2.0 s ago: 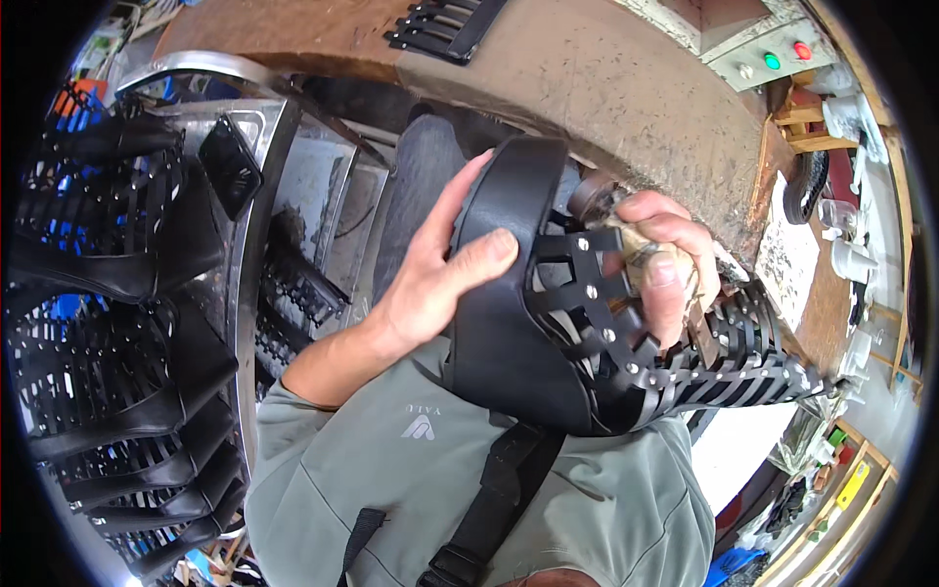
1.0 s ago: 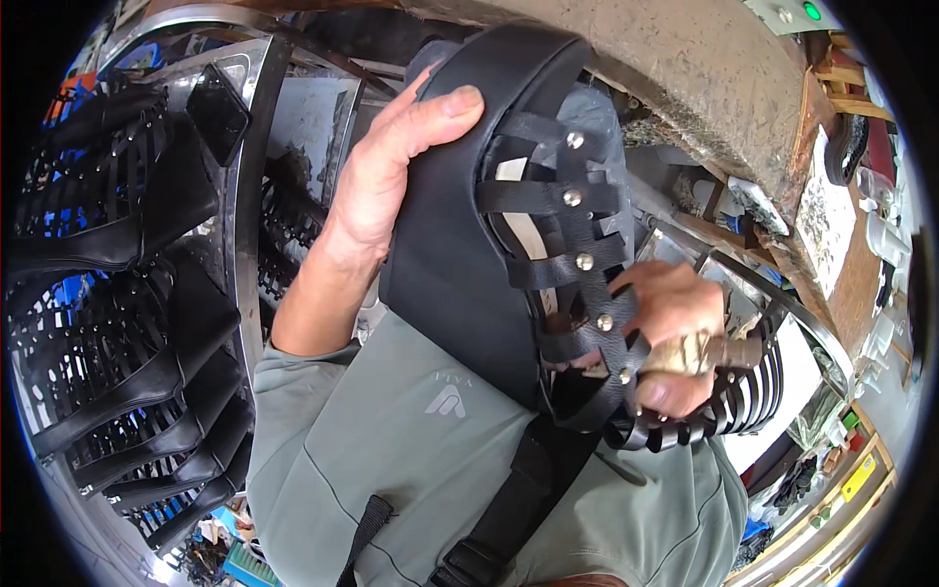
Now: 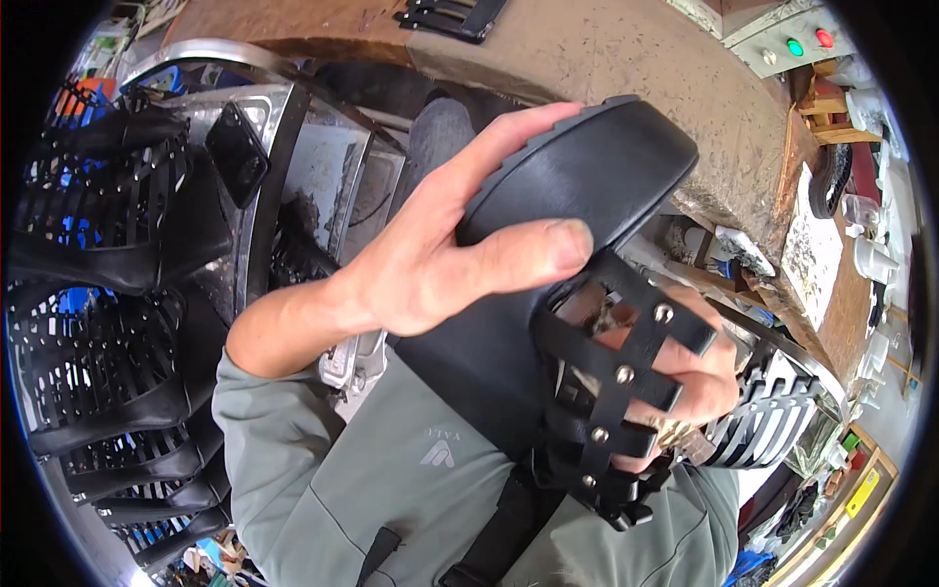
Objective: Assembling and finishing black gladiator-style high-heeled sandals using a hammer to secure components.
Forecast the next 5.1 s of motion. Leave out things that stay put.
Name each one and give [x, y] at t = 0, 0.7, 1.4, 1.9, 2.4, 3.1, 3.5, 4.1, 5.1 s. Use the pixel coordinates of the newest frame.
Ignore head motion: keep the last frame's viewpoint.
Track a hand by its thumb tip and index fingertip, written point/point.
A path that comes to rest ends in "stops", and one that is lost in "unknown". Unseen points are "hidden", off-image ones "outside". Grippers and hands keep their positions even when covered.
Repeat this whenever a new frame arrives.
black studded gladiator wedge sandal: [536, 308] [537, 309] [647, 333] [652, 330] [656, 432] [677, 240] [633, 265] [632, 264] [568, 263]
hammer with wooden handle and taped head: [668, 426] [591, 359] hidden hidden hidden [725, 274] [774, 303] [727, 299] [658, 298]
left hand: [584, 241]/[574, 121] [463, 332]/[472, 244] [519, 351]/[561, 224] [517, 353]/[554, 237] [537, 425]/[565, 342] [677, 238]/[663, 162] [688, 173]/[615, 181] [681, 158]/[634, 173] [590, 122]/[583, 170]
right hand: [613, 416]/[616, 372] [561, 255]/[543, 245] [622, 342]/[607, 331] [677, 289]/[652, 272] [673, 213]/[626, 209] [782, 176]/[716, 150] [764, 346]/[715, 270] [730, 313]/[698, 272] [683, 340]/[635, 281]

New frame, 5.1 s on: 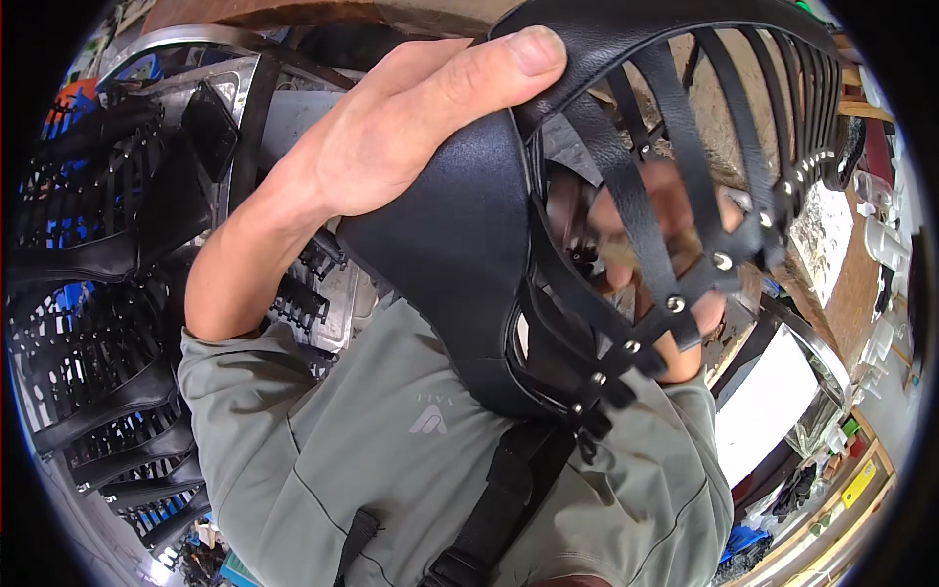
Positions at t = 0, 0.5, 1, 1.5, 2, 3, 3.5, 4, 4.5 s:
black studded gladiator wedge sandal: [536, 213] [524, 225] [572, 213] [594, 219] [577, 223] [537, 216] [474, 107] [547, 86] [442, 88]
hammer with wooden handle and taped head: [646, 257] [655, 382] [675, 302] [680, 349] [669, 392] [657, 394] [716, 118] [742, 119] [742, 119]
left hand: [547, 44]/[556, 108] [478, 24]/[511, 83] [416, 161]/[491, 100] [468, 232]/[492, 150] [484, 206]/[503, 162] [434, 188]/[471, 170] [311, 108]/[397, 64] [290, 173]/[376, 54] [215, 205]/[353, 33]
right hand: [675, 309]/[619, 236] [601, 406]/[587, 355] [706, 352]/[653, 296] [690, 443]/[635, 378] [603, 405]/[590, 373] [605, 425]/[597, 401] [696, 113]/[705, 82] [573, 456]/[541, 244] [499, 307]/[510, 256]

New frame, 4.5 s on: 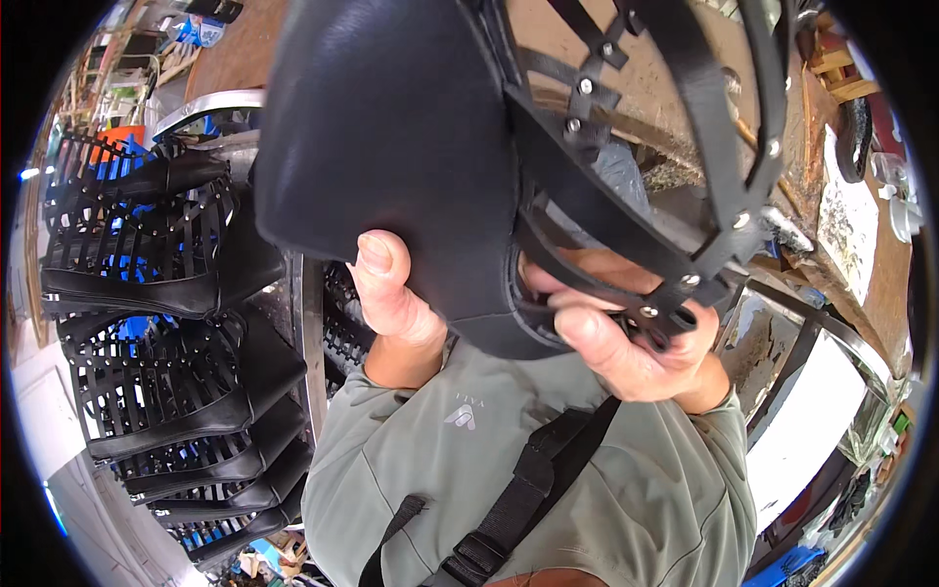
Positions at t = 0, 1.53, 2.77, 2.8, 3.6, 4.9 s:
black studded gladiator wedge sandal: [499, 169] [597, 438] [759, 107] [764, 42] hidden hidden
left hand: [328, 258]/[425, 125] [430, 489]/[341, 409] [362, 59]/outside [363, 1]/outside unknown
right hand: [555, 335]/[561, 293] [745, 436]/[756, 430] [755, 268]/[785, 134] [784, 217]/[804, 85] unknown

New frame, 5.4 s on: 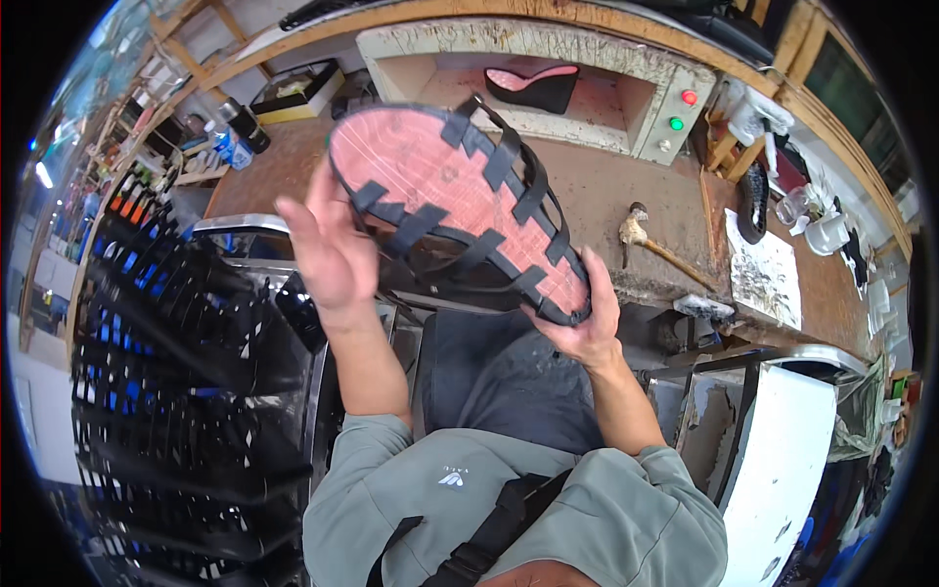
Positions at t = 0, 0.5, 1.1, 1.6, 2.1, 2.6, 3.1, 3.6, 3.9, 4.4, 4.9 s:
black strappy sandal upper with insole: [458, 208] [522, 374] [522, 326] [515, 325] [510, 321] [566, 282] [721, 268] [596, 301] [584, 296] [580, 268] [579, 268]
black wedge sole with white top: [533, 88] [533, 88] [533, 88] [533, 88] [552, 136] [567, 200] [560, 208] [534, 190] [533, 176] stops
left hand: [291, 192]/[352, 143] [498, 303]/[507, 285] [500, 286]/[504, 273] [498, 296]/[501, 281] [496, 305]/[494, 276] [552, 241]/[540, 199] [509, 185]/[472, 185] [537, 186]/[528, 158] [537, 183]/[532, 155] [553, 213]/[540, 157] [552, 206]/[545, 159]
right hand: [527, 309]/[584, 248] [541, 428]/[552, 399] [674, 154]/[663, 163] [596, 120]/[613, 113] [584, 129]/[606, 111] [598, 332]/[626, 270] [718, 203]/[700, 209] [607, 289]/[593, 272] [600, 280]/[583, 258] stops

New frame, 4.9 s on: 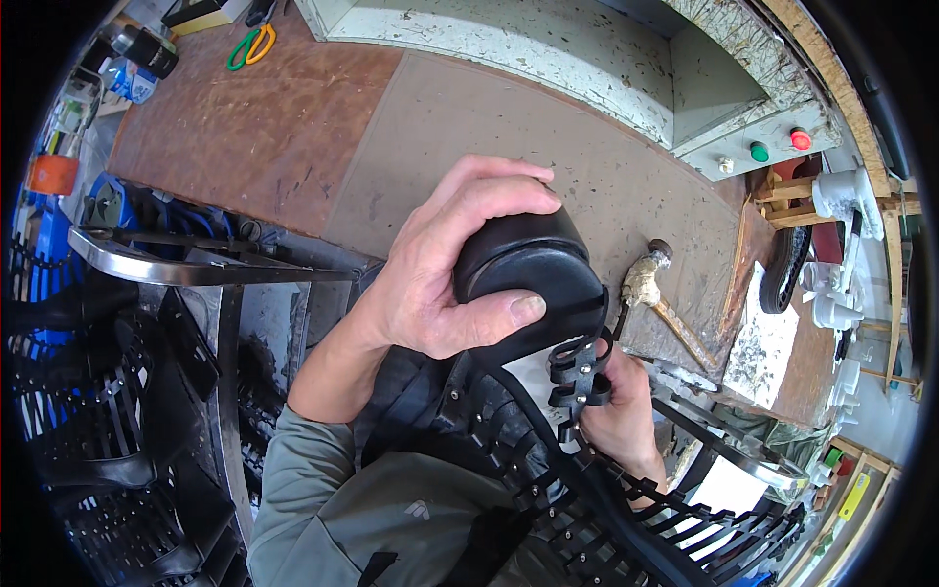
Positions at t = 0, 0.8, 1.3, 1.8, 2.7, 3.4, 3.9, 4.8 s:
black strappy sandal upper with insole: [546, 384] [536, 380] [570, 395] [577, 390] [540, 462] [636, 363] [591, 446] outside
black wedge sole with white top: [521, 235] [516, 250] [541, 243] [556, 245] [532, 311] [482, 326] [490, 447] [447, 562]
left hand: [531, 316]/[545, 199] [542, 307]/[551, 215] [552, 328]/[574, 190] [545, 341]/[570, 197] [557, 365]/[573, 292] [506, 259]/[440, 190] [468, 443]/[463, 390] outside/[472, 534]
right hand: [567, 381]/[555, 362] [545, 386]/[552, 350] [581, 371]/[570, 349] [585, 366]/[572, 343] [534, 405]/[545, 372] [651, 401]/[641, 369] [621, 408]/[614, 396] [507, 574]/[516, 562]

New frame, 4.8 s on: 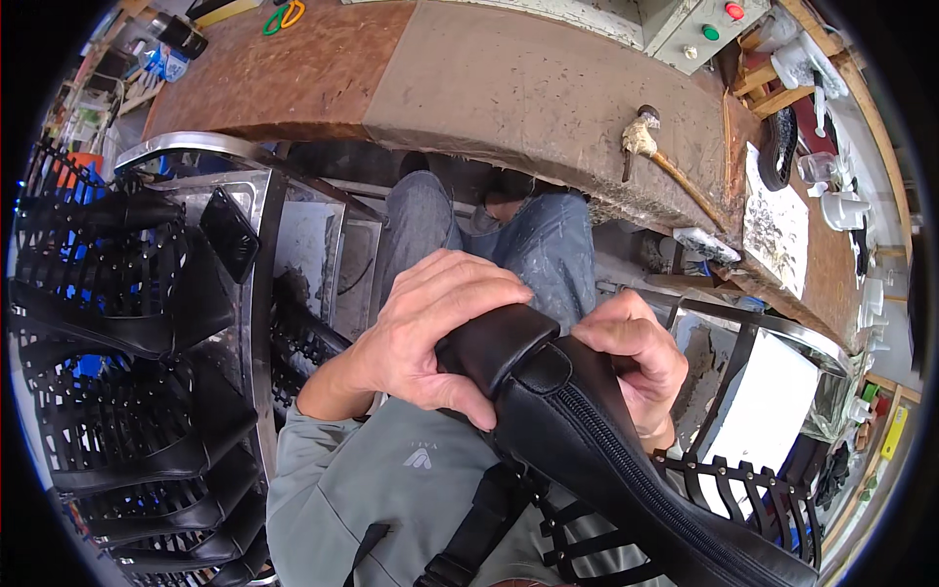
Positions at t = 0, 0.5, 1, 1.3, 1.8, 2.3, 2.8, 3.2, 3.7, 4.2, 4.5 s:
black strappy sandal upper with insole: [602, 448] [615, 457] [630, 445] [648, 270] [621, 285] [608, 287] [619, 295] [555, 215] [358, 375] [322, 371] [412, 376]
black wedge sole with white top: [491, 345] [520, 367] [545, 377] [513, 321] [496, 313] [495, 333] [505, 334] [490, 280] [515, 309] [500, 302] [532, 320]
left hand: [481, 443]/[517, 290] [515, 465]/[540, 310] [559, 426]/[553, 315] [602, 240]/[554, 200] [555, 293]/[535, 203] [553, 272]/[531, 201] [557, 266]/[533, 200] [507, 207]/[524, 186] [435, 315]/[465, 246] [447, 254]/[503, 195] [474, 208]/[494, 159]
right hand: [564, 367]/[572, 331] [565, 377]/[576, 346] [585, 381]/[586, 335] [605, 249]/[607, 223] [572, 286]/[559, 252] [545, 292]/[555, 299] [540, 257]/[556, 280] [609, 201]/[581, 197] [512, 341]/[520, 255] [518, 369]/[550, 260] [557, 320]/[593, 237]

